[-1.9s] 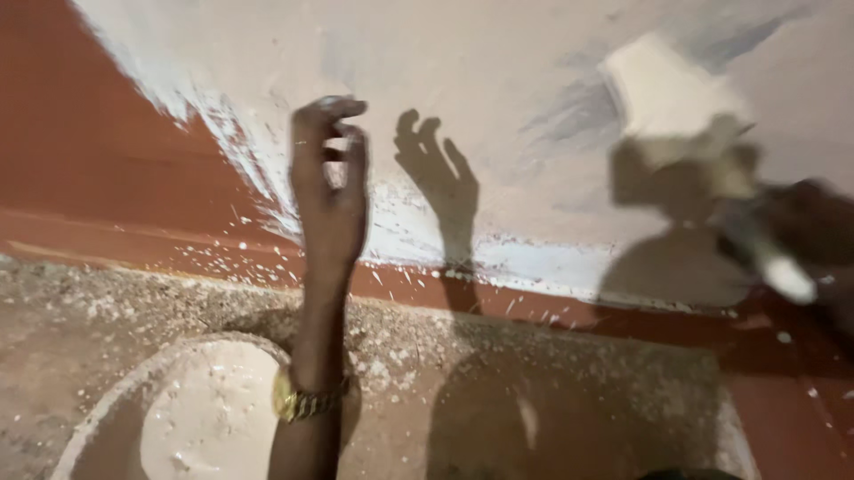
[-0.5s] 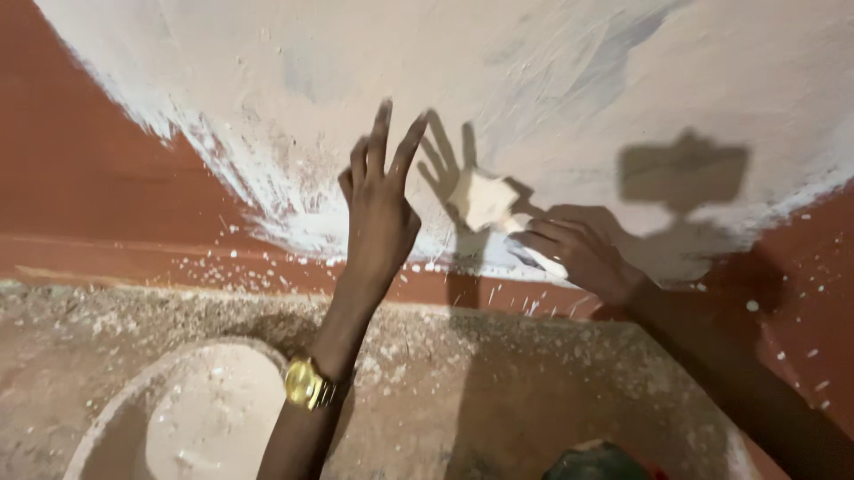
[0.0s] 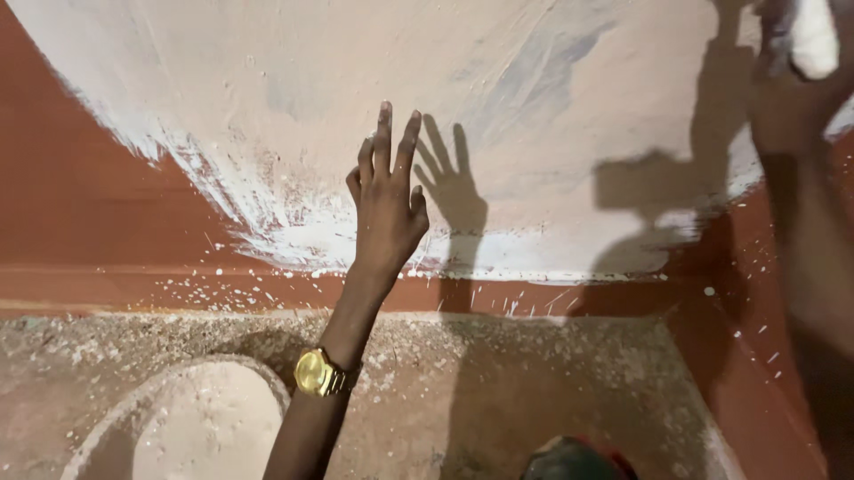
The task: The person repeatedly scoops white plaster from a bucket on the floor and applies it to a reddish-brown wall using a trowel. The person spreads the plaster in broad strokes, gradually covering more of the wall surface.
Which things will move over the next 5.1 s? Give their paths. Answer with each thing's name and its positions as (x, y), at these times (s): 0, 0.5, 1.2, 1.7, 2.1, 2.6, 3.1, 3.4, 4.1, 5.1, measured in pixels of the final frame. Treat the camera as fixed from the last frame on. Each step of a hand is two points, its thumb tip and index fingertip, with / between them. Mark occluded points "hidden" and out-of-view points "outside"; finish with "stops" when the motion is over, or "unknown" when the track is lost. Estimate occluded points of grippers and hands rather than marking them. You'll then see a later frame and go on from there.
plaster-coated brush with white handle: (809, 20) (497, 203) (477, 210) (660, 57) (596, 131) (468, 199) (239, 366) (236, 400) (248, 442) (258, 442)
left hand: (401, 198)/(416, 116) (375, 205)/(409, 113) (373, 179)/(401, 87) (401, 179)/(418, 105) (432, 176)/(445, 103) (379, 262)/(383, 221) outside outside outside (230, 479)/(182, 477)
right hand: (725, 37)/(733, 4) (511, 213)/(503, 201) (487, 223)/(477, 215) (616, 114)/(624, 94) (590, 174)/(590, 160) (476, 237)/(473, 225) (239, 369)/(237, 361) (236, 406)/(227, 391) (258, 445)/(248, 440) (268, 444)/(249, 443)

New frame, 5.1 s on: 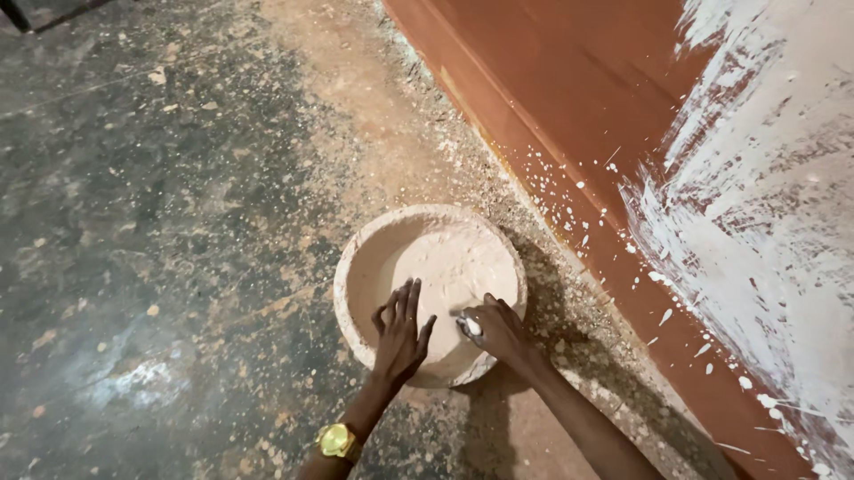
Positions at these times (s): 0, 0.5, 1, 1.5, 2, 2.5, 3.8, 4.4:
plaster-coated brush with white handle: (464, 317) (515, 316) outside outside hidden outside outside hidden
left hand: (435, 321)/(419, 286) (457, 300)/(423, 265) outside outside outside outside outside outside
right hand: (468, 327)/(460, 311) (525, 344)/(524, 321) outside outside unknown

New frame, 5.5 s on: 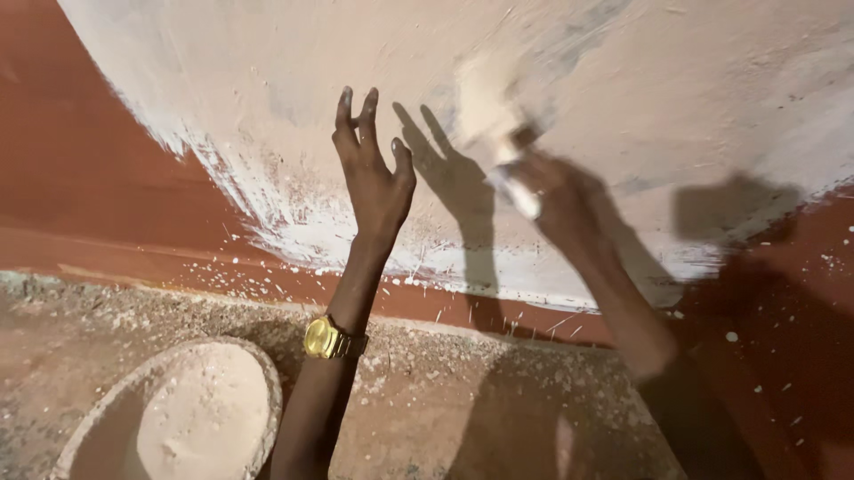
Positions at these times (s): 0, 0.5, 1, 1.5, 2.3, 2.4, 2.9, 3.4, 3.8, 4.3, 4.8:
plaster-coated brush with white handle: (502, 144) (622, 72) (476, 186) (604, 83) (657, 47) (567, 65) (540, 117) (523, 120) (588, 109) (549, 120) (421, 246)
left hand: (395, 144)/(372, 90) (398, 146)/(380, 92) (393, 140)/(372, 88) (402, 145)/(382, 95) (403, 146)/(383, 98) (395, 145)/(374, 98) (386, 121)/(391, 102) (397, 120)/(399, 98) (403, 119)/(404, 92) (395, 142)/(393, 115) (299, 261)/(286, 238)
right hand: (513, 184)/(504, 171) (611, 113)/(621, 96) (493, 212)/(484, 190) (573, 128)/(585, 115) (617, 95)/(635, 77) (551, 119)/(562, 101) (552, 137)/(557, 128) (523, 159)/(529, 146) (599, 132)/(604, 121) (542, 150)/(551, 141) (437, 260)/(421, 239)

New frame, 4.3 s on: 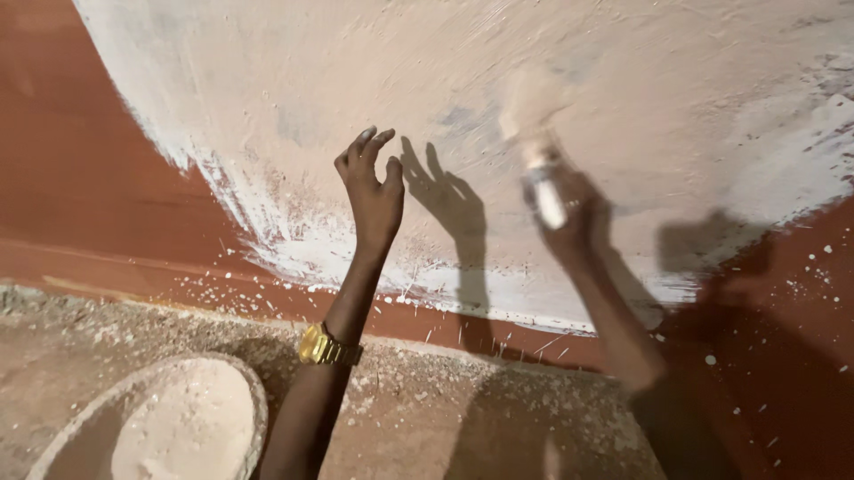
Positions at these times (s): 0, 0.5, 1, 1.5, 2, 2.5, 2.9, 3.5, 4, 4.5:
plaster-coated brush with white handle: (538, 149) (414, 265) (261, 377) (206, 442) (230, 448) (230, 436) (221, 434) (248, 411) (492, 268) (573, 172)
left hand: (395, 164)/(393, 139) (294, 277)/(282, 253) (201, 358)/(195, 345) (139, 399)/(99, 386) (161, 435)/(139, 415) outside/(140, 460) (165, 476)/(145, 455) (149, 471)/(119, 452) (274, 182)/(242, 146) (445, 174)/(423, 136)
right hand: (532, 176)/(539, 168) (430, 279)/(415, 259) (270, 376)/(266, 375) (216, 450)/(200, 451) (237, 452)/(234, 443) (243, 441)/(234, 432) (240, 441)/(220, 434) (260, 427)/(252, 417) (491, 282)/(495, 275) (561, 206)/(570, 199)

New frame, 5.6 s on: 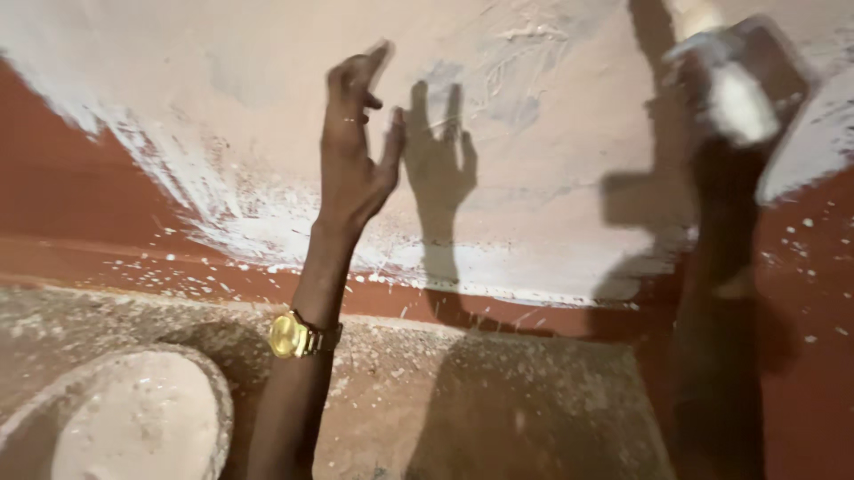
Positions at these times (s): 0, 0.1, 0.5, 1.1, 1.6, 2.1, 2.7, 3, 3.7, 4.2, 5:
plaster-coated brush with white handle: (707, 47) (591, 85) (468, 177) (496, 91) (554, 107) (469, 189) (712, 48) (453, 166) (642, 30) (448, 136) (466, 165)
left hand: (393, 112)/(376, 53) (399, 122)/(392, 54) (360, 107)/(334, 43) (335, 132)/(315, 59) (399, 139)/(394, 70) (344, 121)/(327, 59) (354, 129)/(349, 83) (340, 120)/(334, 71) (403, 103)/(386, 36) (361, 144)/(353, 70) (376, 120)/(366, 60)
right hand: (691, 71)/(703, 37) (576, 126)/(583, 100) (483, 208)/(478, 199) (479, 125)/(487, 120) (556, 140)/(555, 131) (460, 209)/(467, 205) (648, 95)/(659, 89) (453, 191)/(456, 183) (612, 70)/(627, 65) (464, 157)/(463, 139) (485, 189)/(476, 161)

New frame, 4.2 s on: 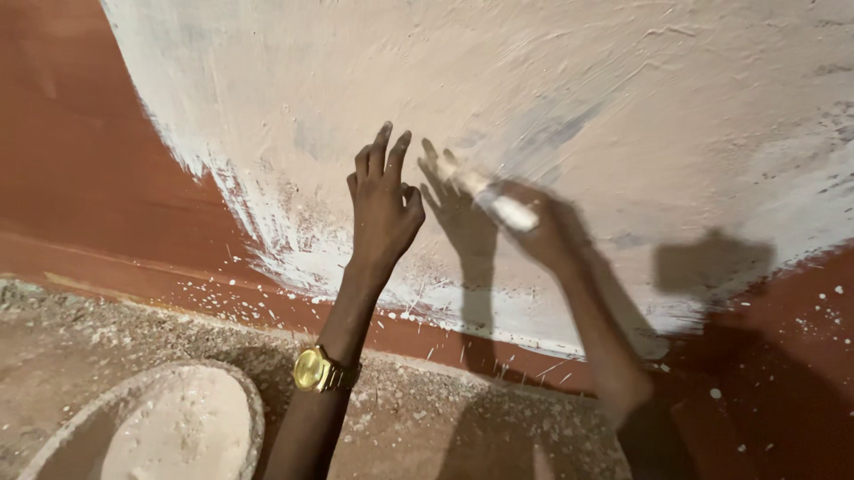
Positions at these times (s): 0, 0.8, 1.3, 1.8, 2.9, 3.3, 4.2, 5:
plaster-coated brush with white handle: (480, 191) (495, 216) (679, 121) (475, 196) (644, 107) (487, 196) (657, 137) (601, 156)
left hand: (405, 193)/(405, 135) (419, 175)/(416, 128) (425, 180)/(422, 135) (409, 173)/(403, 123) (395, 182)/(376, 126) (392, 181)/(373, 126) (397, 197)/(389, 138) (409, 178)/(398, 131)
right hand: (494, 209)/(493, 194) (511, 238)/(504, 214) (658, 151)/(663, 151) (487, 227)/(477, 209) (611, 143)/(630, 129) (483, 217)/(494, 206) (621, 163)/(633, 159) (579, 173)/(587, 174)

